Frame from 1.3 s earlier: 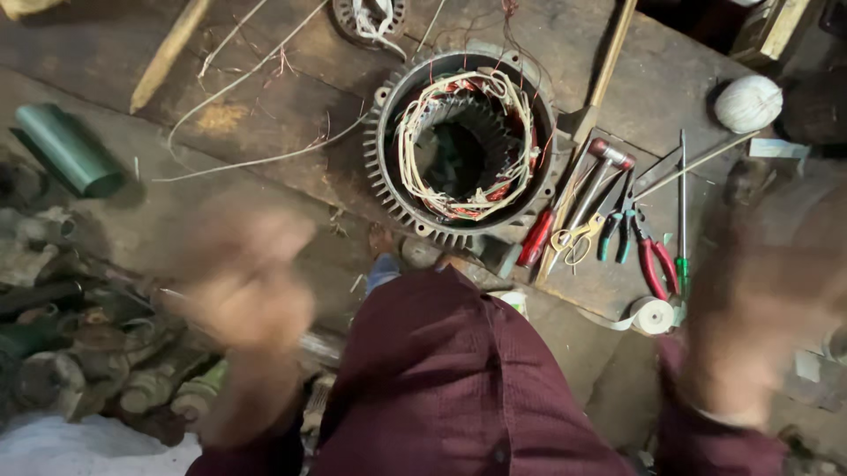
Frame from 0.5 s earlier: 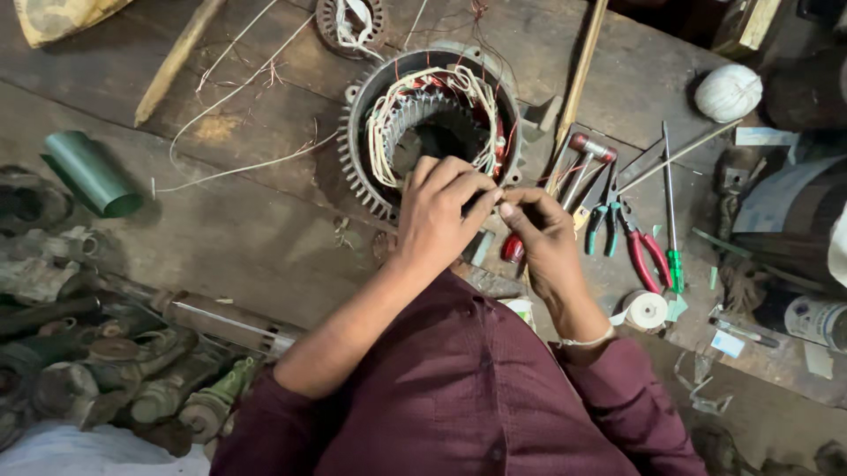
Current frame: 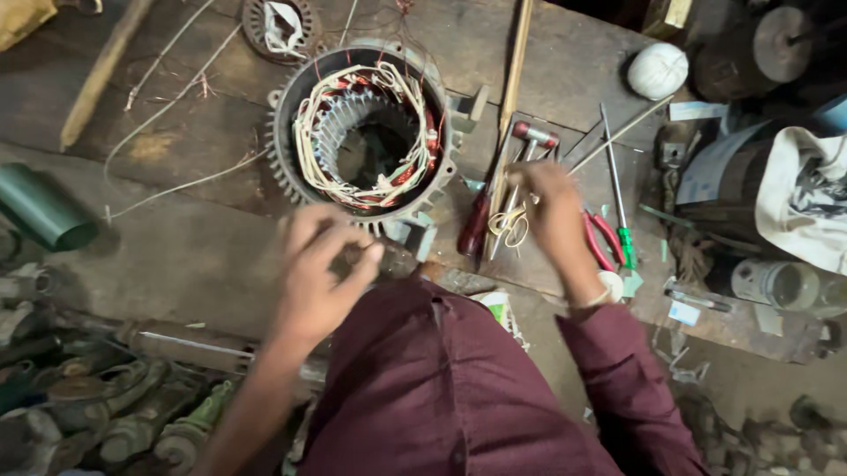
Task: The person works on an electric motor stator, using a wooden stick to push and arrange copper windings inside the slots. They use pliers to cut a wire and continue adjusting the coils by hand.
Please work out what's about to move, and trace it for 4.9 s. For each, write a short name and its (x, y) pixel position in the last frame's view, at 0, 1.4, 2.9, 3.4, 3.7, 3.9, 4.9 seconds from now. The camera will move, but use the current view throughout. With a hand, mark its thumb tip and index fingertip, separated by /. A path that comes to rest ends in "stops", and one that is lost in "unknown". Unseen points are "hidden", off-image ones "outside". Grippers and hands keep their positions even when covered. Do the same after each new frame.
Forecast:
brass-handled scissors: (508, 222) (508, 222) (508, 222) (508, 222) (523, 186) (515, 221) (571, 242)
cream insulation sleeve piece: hidden hidden (357, 268) (460, 269) (471, 220) (484, 195) (531, 176)
left hand: (374, 252)/(363, 246) (366, 271)/(367, 262) (344, 254)/(364, 245) (469, 284)/(473, 282) (498, 247)/(503, 240) (517, 223)/(519, 212) (565, 185)/(559, 179)
right hand: (520, 191)/(515, 173) (572, 200)/(572, 199) (372, 282)/(372, 274) (525, 258)/(515, 231) (486, 233)/(507, 224) (508, 238)/(502, 234) (546, 263)/(538, 274)

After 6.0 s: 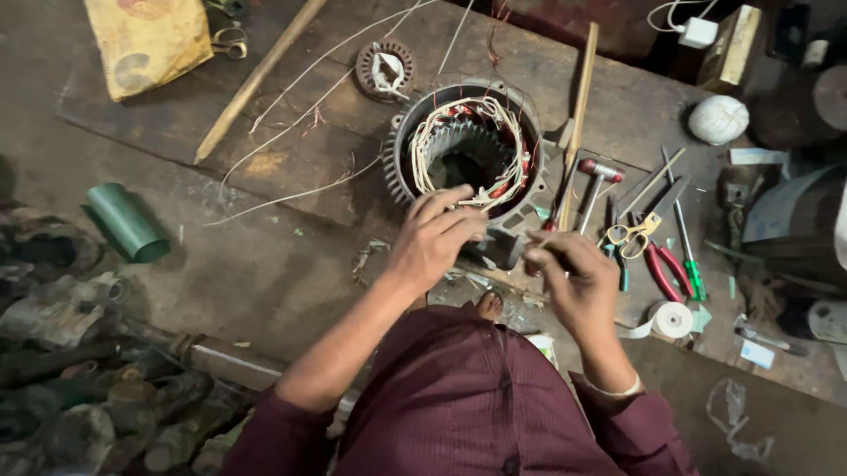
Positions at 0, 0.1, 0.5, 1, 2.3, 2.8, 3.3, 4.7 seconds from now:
cream insulation sleeve piece: (545, 242) (584, 236) (631, 255) (600, 253) (590, 265) (511, 223) hidden (517, 220)
left hand: (473, 231)/(480, 227) (489, 226)/(500, 229) (522, 264)/(529, 236) (500, 249)/(505, 232) (501, 255)/(496, 237) (471, 212)/(485, 193) (432, 204)/(443, 207) (520, 257)/(513, 215)
right hand: (531, 253)/(533, 235) (551, 246)/(551, 234) (568, 250)/(585, 249) (546, 249)/(564, 242) (531, 248)/(549, 243) (478, 219)/(494, 216) (445, 255)/(446, 236) (632, 250)/(614, 236)

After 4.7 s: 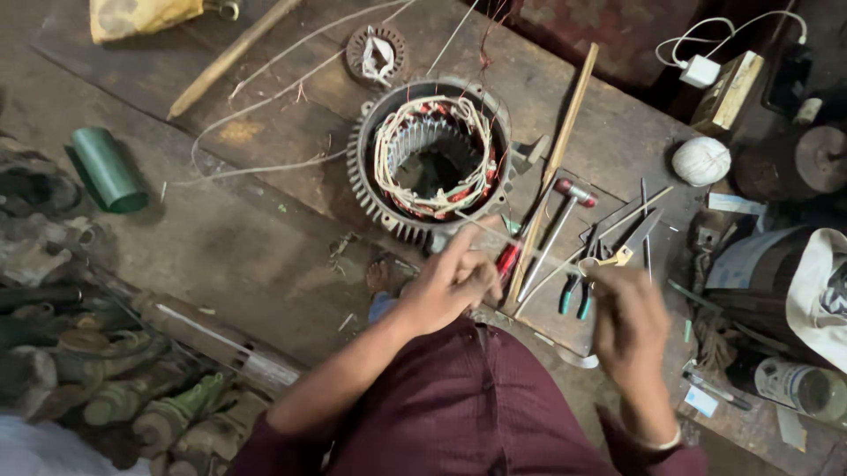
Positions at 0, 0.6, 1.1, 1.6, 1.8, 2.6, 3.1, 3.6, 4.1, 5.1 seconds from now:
brass-handled scissors: (622, 251) (622, 251) (622, 251) (599, 249) (594, 293) (582, 254) stops
cream insulation sleeve piece: (500, 235) (514, 176) (500, 267) (602, 242) (626, 221) (597, 241) (577, 254) (711, 310) (664, 269) (592, 174)
left hand: (494, 274)/(496, 230) (463, 236)/(463, 229) (485, 261)/(497, 251) (542, 259)/(543, 255) (565, 247)/(565, 240) (568, 339)/(579, 347) (476, 216)/(490, 192) (550, 241)/(576, 237) (550, 234)/(575, 230) (502, 174)/(522, 159)
right hand: (608, 290)/(593, 272) (531, 206)/(537, 201) (514, 280)/(511, 282) (587, 256)/(585, 265) (562, 317)/(554, 315) (586, 324)/(578, 305) (559, 270)/(558, 265) (671, 291)/(676, 288) (621, 257)/(640, 252) (580, 173)/(582, 168)

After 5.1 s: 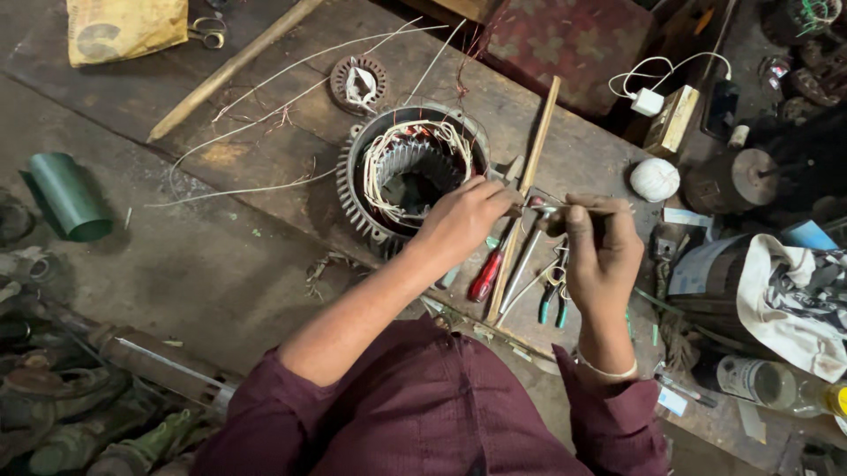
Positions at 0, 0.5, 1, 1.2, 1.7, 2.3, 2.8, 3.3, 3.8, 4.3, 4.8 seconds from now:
brass-handled scissors: (556, 275) (556, 275) (556, 275) (556, 273) (556, 269) (546, 357) (517, 325) (535, 299) (521, 296) stops
cream insulation sleeve piece: (582, 208) (567, 191) hidden hidden hidden hidden hidden hidden hidden hidden hidden
long cream insulation sleeve: (527, 291) (527, 291) (527, 291) (527, 291) (527, 291) (568, 251) (561, 253) (595, 235) stops
short cream insulation sleeve piece: hidden hidden hidden hidden hidden hidden hidden (483, 328) (508, 244) (497, 197) (421, 202)
left hand: (497, 210)/(514, 196) (501, 203)/(539, 160) (565, 192)/(582, 188) (486, 210)/(485, 160) (495, 325)/(494, 319) (502, 293)/(501, 293) (486, 288)/(497, 288) (497, 341)/(502, 329) (420, 201)/(418, 205) (422, 218)/(423, 205) (369, 206)/(386, 182)
right hand: (572, 207)/(573, 203) (520, 201)/(531, 198) (513, 178)/(525, 161) (541, 218)/(548, 200) (551, 277)/(572, 280) (537, 389)/(537, 399) (526, 352)/(526, 366) (510, 356)/(503, 330) (482, 246)/(481, 237) (463, 199)/(475, 190) (404, 204)/(401, 191)

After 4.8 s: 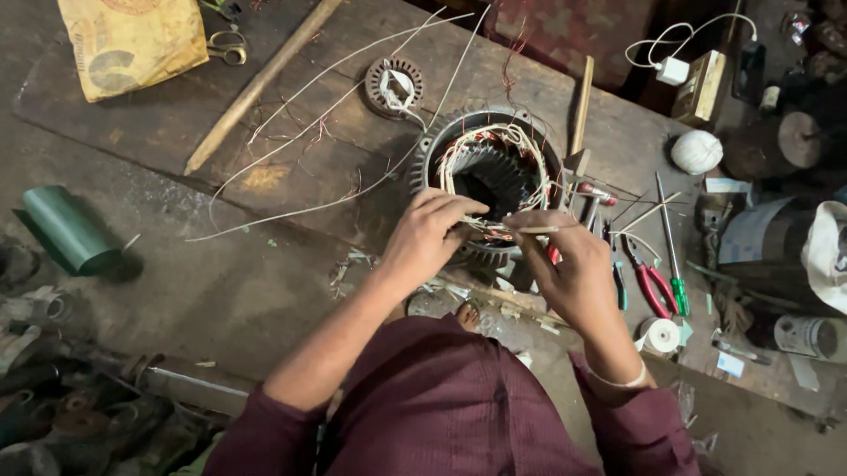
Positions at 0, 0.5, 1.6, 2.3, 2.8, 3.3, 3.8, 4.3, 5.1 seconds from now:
short cream insulation sleeve piece: (532, 230) (506, 244) hidden hidden (475, 286) stops
flat dark scraping blade: hidden hidden hidden hidden (512, 317) (464, 308) (455, 324) (465, 332) (461, 330)
left hand: (460, 234)/(482, 208) (480, 228)/(490, 222) (477, 254)/(460, 227) (524, 259)/(510, 221) (422, 333)/(436, 340) (410, 335)/(430, 340) (416, 344)/(430, 345) (437, 352)/(446, 353) (449, 367)/(455, 363)
right hand: (517, 236)/(516, 224) (501, 267)/(527, 261) (664, 196)/(657, 191) (630, 323)/(638, 289) (501, 321)/(508, 309) (474, 326)/(476, 320) (470, 335)/(465, 324) (483, 330)/(476, 317) (483, 332)/(475, 319)

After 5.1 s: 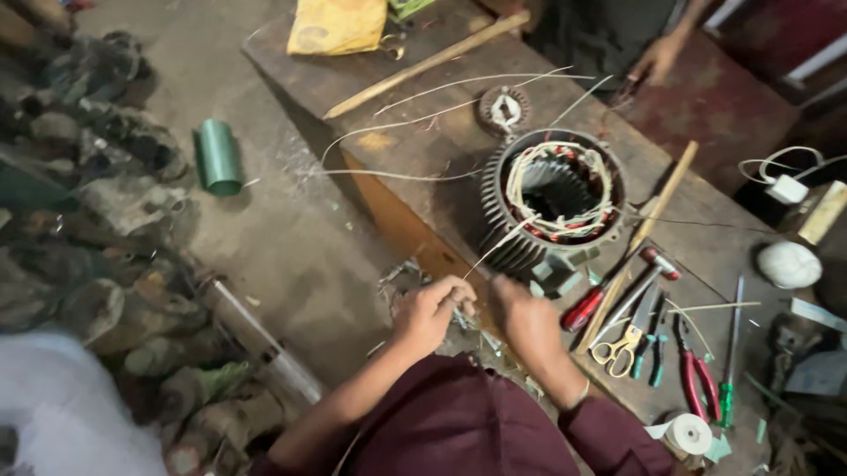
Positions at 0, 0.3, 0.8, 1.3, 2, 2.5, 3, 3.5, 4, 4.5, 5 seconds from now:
flat dark scraping blade: (482, 271) (471, 308) (531, 255) (540, 244) (483, 277) (534, 251) (488, 268) (477, 268) (523, 260) (532, 257) (486, 271)
left hand: (459, 291)/(465, 293) (459, 284)/(467, 292) (439, 254)/(450, 251) (490, 260)/(503, 264) (440, 295)/(453, 281) (447, 269)/(454, 259) (456, 295)/(467, 295) (451, 286)/(459, 290) (459, 281)/(452, 269) (478, 253)/(494, 269) (435, 297)/(445, 293)
right hand: (499, 300)/(497, 285) (479, 307)/(481, 291) (529, 285)/(539, 281) (536, 268)/(547, 260) (509, 290)/(501, 272) (528, 274)/(544, 281) (490, 294)/(499, 289) (479, 290)/(490, 284) (518, 286)/(523, 292) (531, 282)/(543, 281) (487, 297)/(496, 295)

